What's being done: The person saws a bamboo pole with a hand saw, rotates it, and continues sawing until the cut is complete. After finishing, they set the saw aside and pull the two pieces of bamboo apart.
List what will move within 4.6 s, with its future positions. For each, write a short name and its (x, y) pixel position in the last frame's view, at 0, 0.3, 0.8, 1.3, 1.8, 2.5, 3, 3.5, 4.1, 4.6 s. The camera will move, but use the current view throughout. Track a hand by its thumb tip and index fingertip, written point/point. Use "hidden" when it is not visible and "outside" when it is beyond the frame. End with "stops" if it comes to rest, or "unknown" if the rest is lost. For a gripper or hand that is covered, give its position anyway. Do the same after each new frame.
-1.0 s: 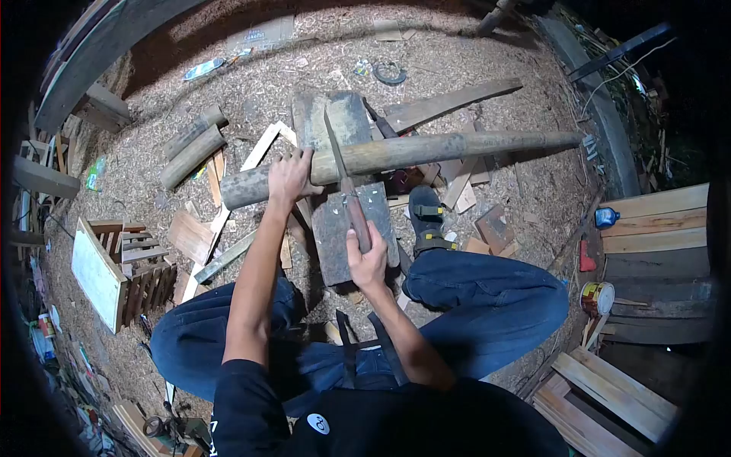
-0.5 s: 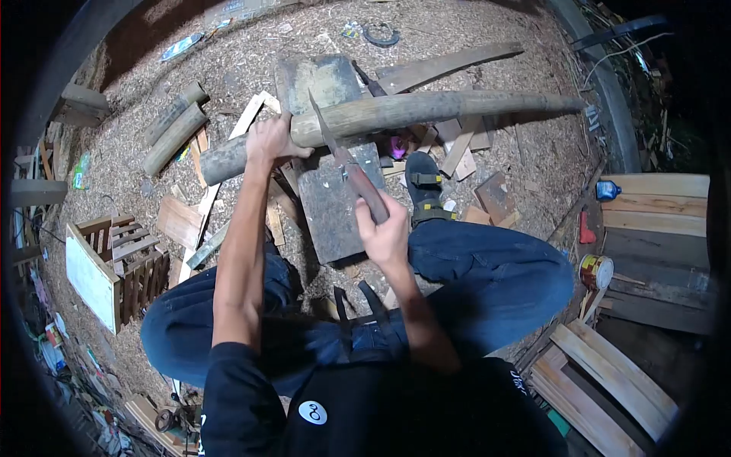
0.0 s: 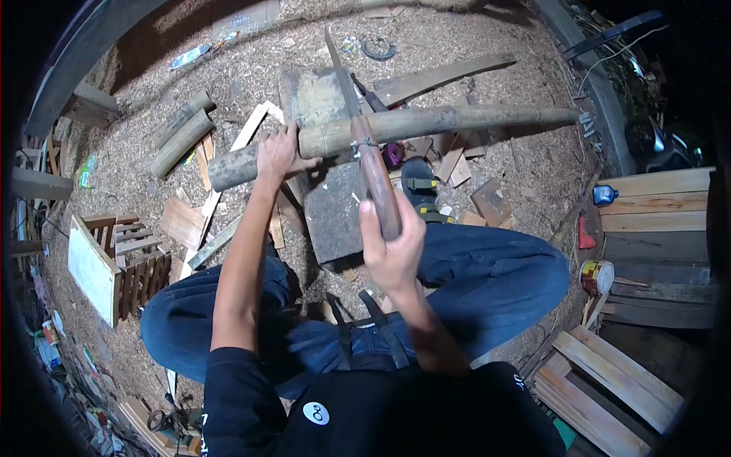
hand saw with wooden handle: (361, 131) (337, 157) (338, 172) (334, 152) (342, 166) (328, 130) (329, 129) (330, 149) (347, 189) (356, 195)
long bamboo pole: (411, 122) (414, 136) (410, 132) (409, 122) (415, 132) (403, 115) (396, 115) (393, 115) (405, 117) (407, 124)
left hand: (315, 163)/(293, 126) (317, 179)/(298, 139) (312, 175)/(295, 145) (315, 174)/(296, 142) (317, 179)/(300, 142) (310, 159)/(296, 126) (310, 158)/(296, 121) (310, 151)/(295, 119) (309, 153)/(297, 119) (308, 161)/(300, 122)
right hand: (365, 203)/(371, 206) (344, 197)/(348, 204) (341, 219)/(347, 221) (337, 197)/(340, 202) (351, 212)/(355, 220) (332, 169)/(334, 178) (330, 168)/(330, 174) (331, 199)/(331, 203) (353, 242)/(356, 247) (367, 252)/(370, 257)

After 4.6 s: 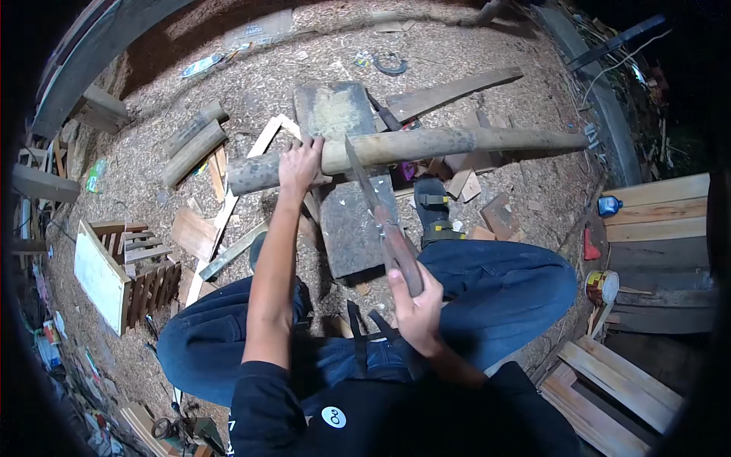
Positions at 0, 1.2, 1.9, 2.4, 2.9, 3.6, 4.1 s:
hand saw with wooden handle: (382, 215) (358, 157) (356, 182) (368, 178) (354, 155) (357, 198) (350, 127)
long bamboo pole: (425, 143) (448, 150) (429, 130) (460, 146) (438, 139) (463, 129) (463, 129)
short bamboo piece: hidden hidden hidden hidden hidden (302, 137) (282, 166)
left hand: (326, 177)/(318, 138) (330, 181)/(313, 141) (329, 167)/(318, 134) (328, 173)/(312, 138) (329, 180)/(319, 142) (317, 155)/(291, 130) (293, 179)/(271, 145)
right hand: (393, 270)/(394, 275) (356, 192)/(356, 198) (356, 236)/(358, 243) (364, 243)/(364, 247) (357, 197)/(358, 207) (360, 247)/(362, 250) (347, 169)/(353, 172)

